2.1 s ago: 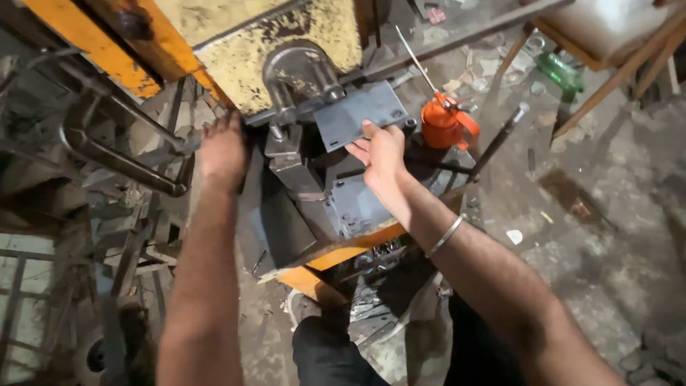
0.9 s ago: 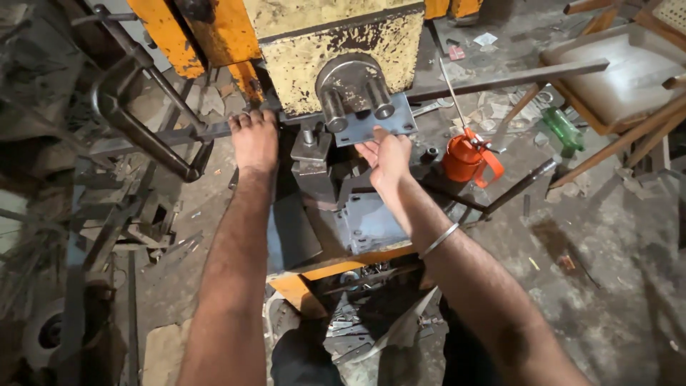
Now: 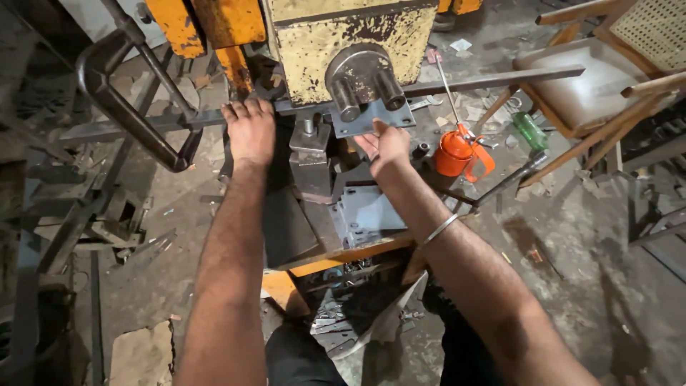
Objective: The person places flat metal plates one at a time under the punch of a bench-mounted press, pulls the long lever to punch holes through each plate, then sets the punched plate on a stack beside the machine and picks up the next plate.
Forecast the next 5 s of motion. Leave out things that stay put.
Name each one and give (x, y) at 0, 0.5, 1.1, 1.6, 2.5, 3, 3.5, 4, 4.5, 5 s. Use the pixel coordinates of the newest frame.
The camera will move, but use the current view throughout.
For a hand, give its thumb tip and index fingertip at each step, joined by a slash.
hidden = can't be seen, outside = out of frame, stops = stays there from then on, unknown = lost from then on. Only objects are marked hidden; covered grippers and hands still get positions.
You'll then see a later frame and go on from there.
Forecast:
grey rectangular metal plate with punched holes: (372, 113) (371, 111) (387, 153) (402, 290) (432, 298) (427, 295) (425, 294) (439, 304) stops
left hand: (262, 114)/(254, 101) (264, 115)/(257, 103) (261, 118)/(257, 95) (284, 260)/(274, 242) (347, 250)/(344, 240) (334, 269)/(335, 258) (329, 260)/(330, 250) (298, 222)/(301, 218) (288, 208)/(297, 201) (288, 213)/(304, 206)
right hand: (378, 121)/(378, 121) (378, 120)/(375, 119) (399, 163)/(398, 168) (423, 285)/(410, 283) (444, 293)/(434, 293) (440, 291)/(432, 292) (437, 291)/(427, 291) (449, 302)/(438, 303) stops

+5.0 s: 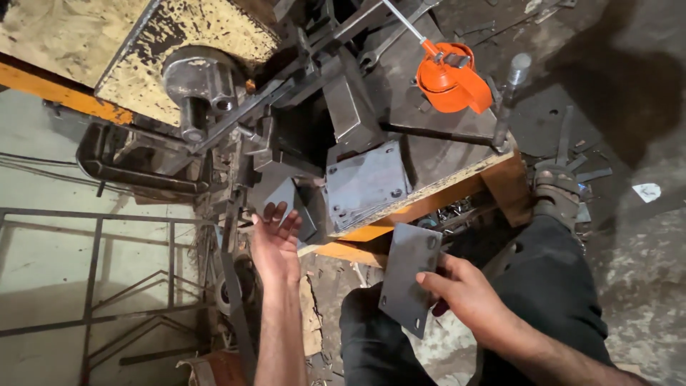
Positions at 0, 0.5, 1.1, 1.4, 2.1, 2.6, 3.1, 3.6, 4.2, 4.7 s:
grey rectangular metal plate with punched holes: (411, 279) (406, 277) (409, 272) (405, 264) (406, 261) (394, 256) (374, 286) (342, 166) (334, 78) (333, 73)
left hand: (252, 219)/(272, 207) (246, 237)/(267, 224) (238, 273)/(257, 257) (230, 286)/(249, 268) (220, 300)/(239, 285) (268, 283)/(286, 270) (341, 288)/(357, 291) (224, 184)/(234, 183) (246, 118)/(235, 102) (243, 119)/(233, 106)
right hand: (421, 276)/(413, 274) (416, 274)/(409, 272) (420, 269)/(418, 269) (420, 261)/(414, 260) (419, 258)/(418, 255) (413, 260)/(405, 255) (411, 291)/(416, 270) (355, 162)/(354, 159) (342, 86)/(346, 86) (342, 81)/(345, 80)

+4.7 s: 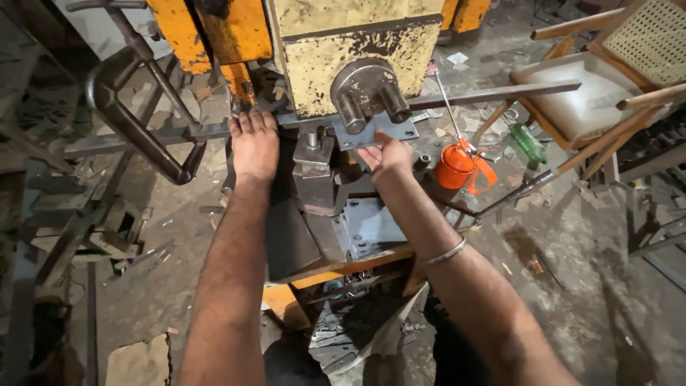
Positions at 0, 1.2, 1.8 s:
right hand: (381, 133)/(379, 133) (381, 130)/(378, 130) (389, 143)/(385, 146)

